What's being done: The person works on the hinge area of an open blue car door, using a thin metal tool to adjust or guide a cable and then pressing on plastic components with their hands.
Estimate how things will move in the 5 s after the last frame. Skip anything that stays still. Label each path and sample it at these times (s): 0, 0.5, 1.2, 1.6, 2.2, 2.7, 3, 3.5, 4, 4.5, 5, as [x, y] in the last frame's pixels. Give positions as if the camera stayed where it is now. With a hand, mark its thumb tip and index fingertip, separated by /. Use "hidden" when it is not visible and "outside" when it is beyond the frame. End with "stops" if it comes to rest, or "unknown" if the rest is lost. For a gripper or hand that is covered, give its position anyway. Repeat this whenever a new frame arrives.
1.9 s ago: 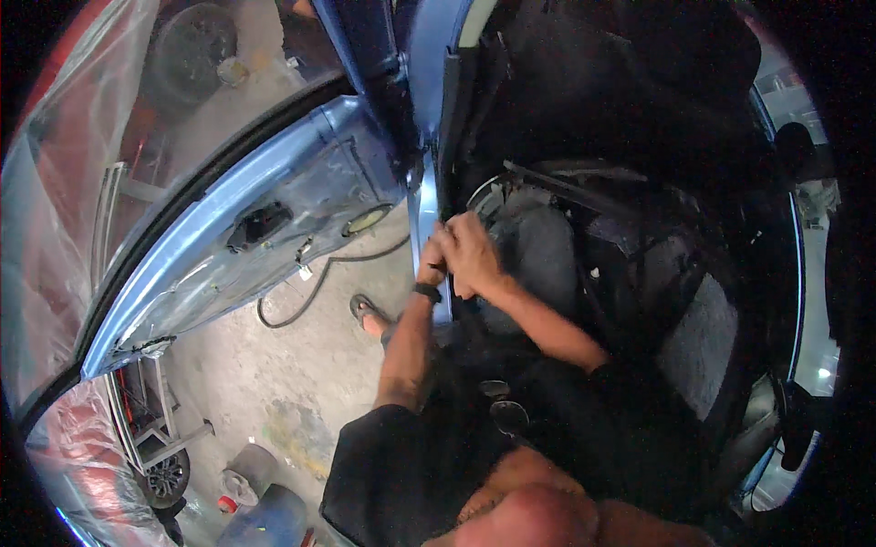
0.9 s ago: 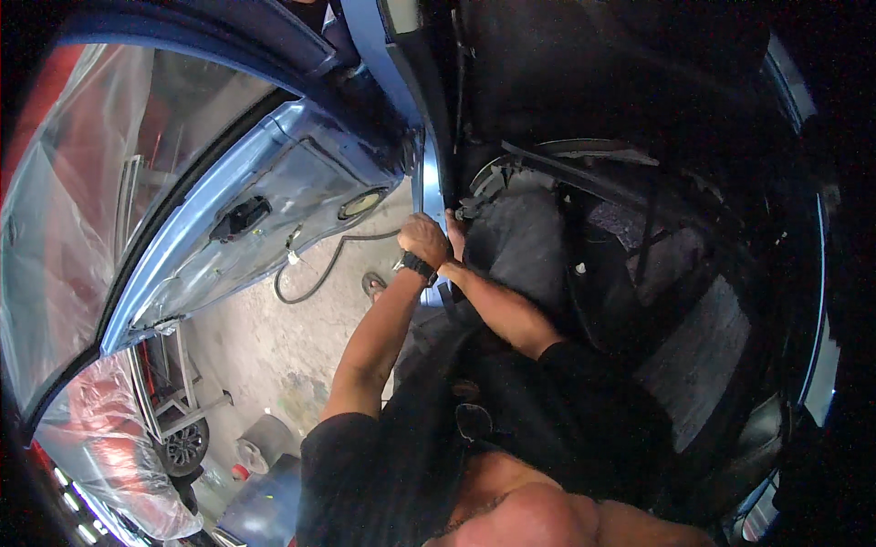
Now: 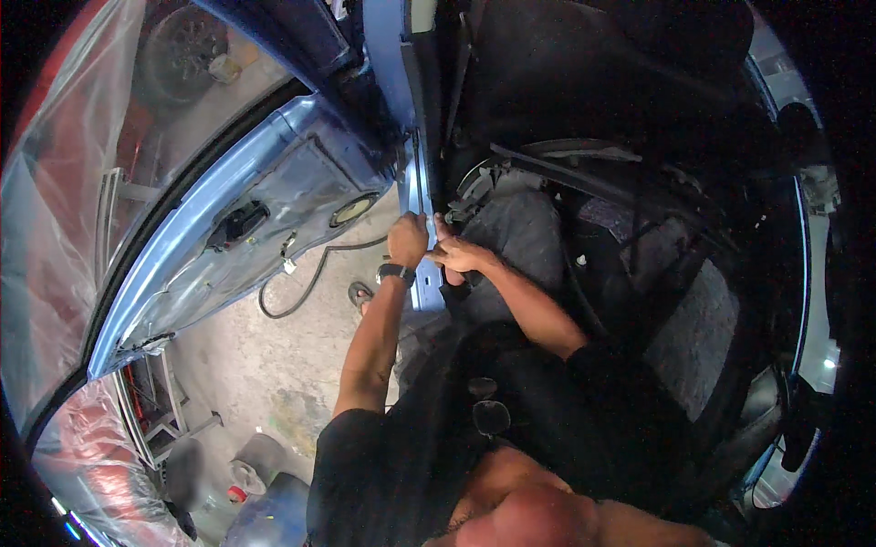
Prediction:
metal T-handle socket wrench: [423, 223] [427, 211] [423, 195] [426, 186] [436, 206] [423, 231] [410, 238] [419, 244] [420, 227] [427, 236] [411, 238]
left hand: [423, 215]/[415, 224] [426, 212]/[424, 232] [425, 205]/[422, 213] [433, 196]/[424, 206] [448, 246]/[442, 228] [433, 256]/[428, 248] [420, 253]/[415, 246] [416, 245]/[408, 247] [420, 232]/[423, 247] [397, 234]/[434, 242] [385, 246]/[406, 232]
right hand: [426, 256]/[438, 262] [426, 258]/[439, 257] [433, 206]/[413, 213] [432, 200]/[417, 209] [440, 207]/[422, 219] [434, 219]/[411, 230] [420, 224]/[413, 235] [430, 260]/[444, 251] [427, 264]/[432, 259] [440, 238]/[449, 218] [415, 243]/[426, 236]

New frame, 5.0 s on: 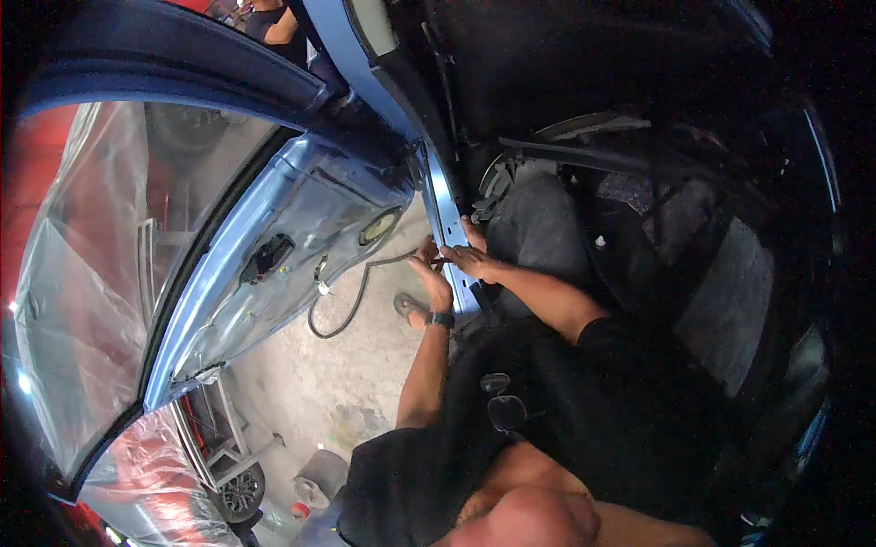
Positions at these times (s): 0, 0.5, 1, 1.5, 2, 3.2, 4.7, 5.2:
metal T-handle socket wrench: [441, 243] [444, 245] [443, 236] [446, 240] [460, 243] [452, 244] [455, 239] [458, 235]
left hand: [414, 255]/[434, 238] [438, 255]/[450, 261] [457, 252]/[463, 251] [457, 261]/[443, 256] [464, 262]/[457, 254] [453, 264]/[436, 268] [463, 262]/[445, 260] [453, 254]/[472, 257]
right hand: [446, 247]/[457, 238] [440, 248]/[465, 231] [453, 262]/[458, 263] [448, 258]/[447, 248] [452, 235]/[460, 236] [439, 219]/[446, 229] [438, 217]/[446, 224] [441, 212]/[448, 220]

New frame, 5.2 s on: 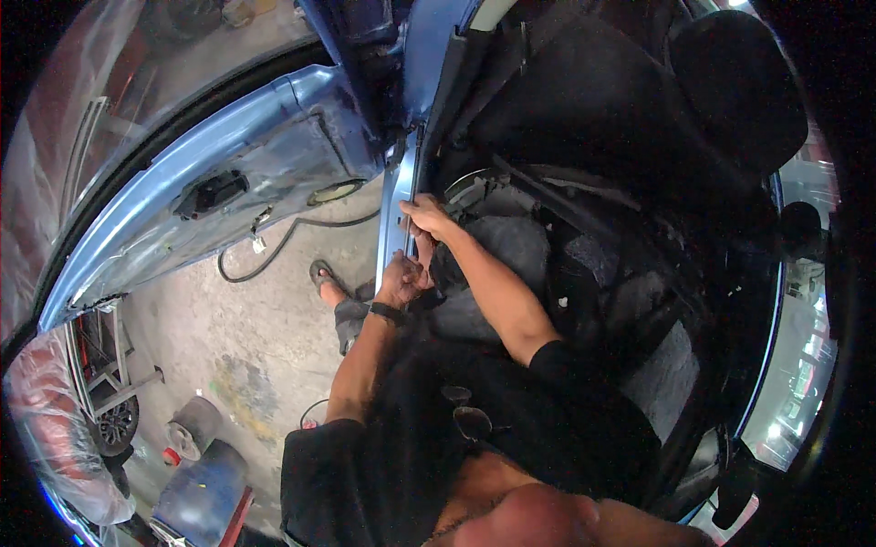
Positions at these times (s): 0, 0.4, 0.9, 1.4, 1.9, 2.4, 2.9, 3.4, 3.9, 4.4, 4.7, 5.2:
left hand: [397, 250]/[414, 259] [406, 262]/[388, 252] [397, 255]/[411, 266] [391, 254]/[404, 259] [405, 261]/[391, 255] [395, 262]/[389, 259] [389, 253]/[404, 263] [393, 252]/[402, 265] [398, 253]/[405, 261] [401, 257]/[408, 260] [395, 251]/[409, 263] [423, 271]/[403, 255]
right hand: [399, 202]/[403, 213] [399, 200]/[403, 211] [400, 195]/[403, 208] [398, 189]/[399, 204] [399, 187]/[401, 203] [397, 186]/[399, 199] [399, 184]/[404, 195] [399, 178]/[401, 190] [398, 177]/[401, 189] [398, 176]/[401, 188] [399, 175]/[403, 186] [402, 175]/[410, 189]

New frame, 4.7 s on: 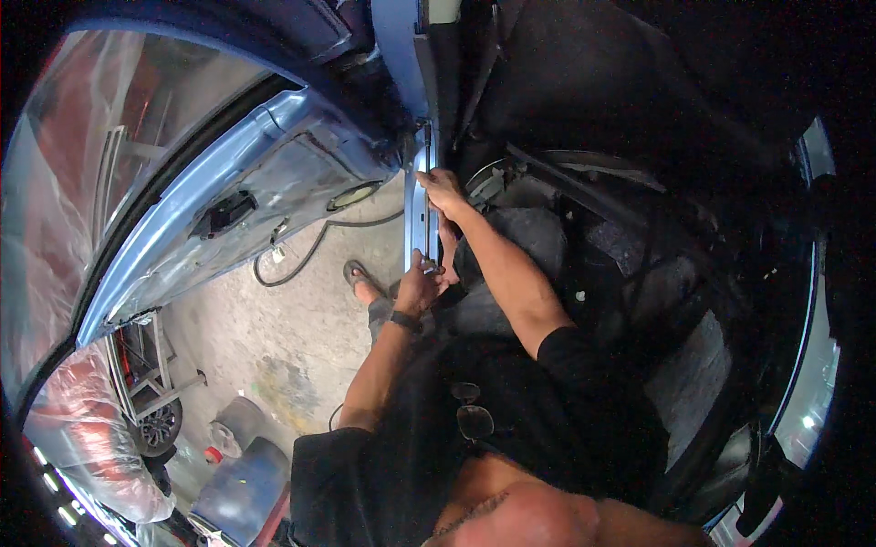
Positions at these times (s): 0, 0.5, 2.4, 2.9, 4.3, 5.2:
metal T-handle socket wrench: [428, 219] [428, 222] [441, 225] [449, 219] [461, 239] [459, 235]
left hand: [416, 250]/[432, 261] [443, 269]/[422, 254] [432, 133]/[437, 135] [435, 127]/[439, 126] [428, 129]/[433, 129] [431, 131]/[430, 133]
right hand: [415, 174]/[420, 185] [417, 174]/[427, 187] [435, 182]/[437, 184] [435, 179]/[435, 180] [455, 201]/[451, 197] [448, 206]/[448, 193]

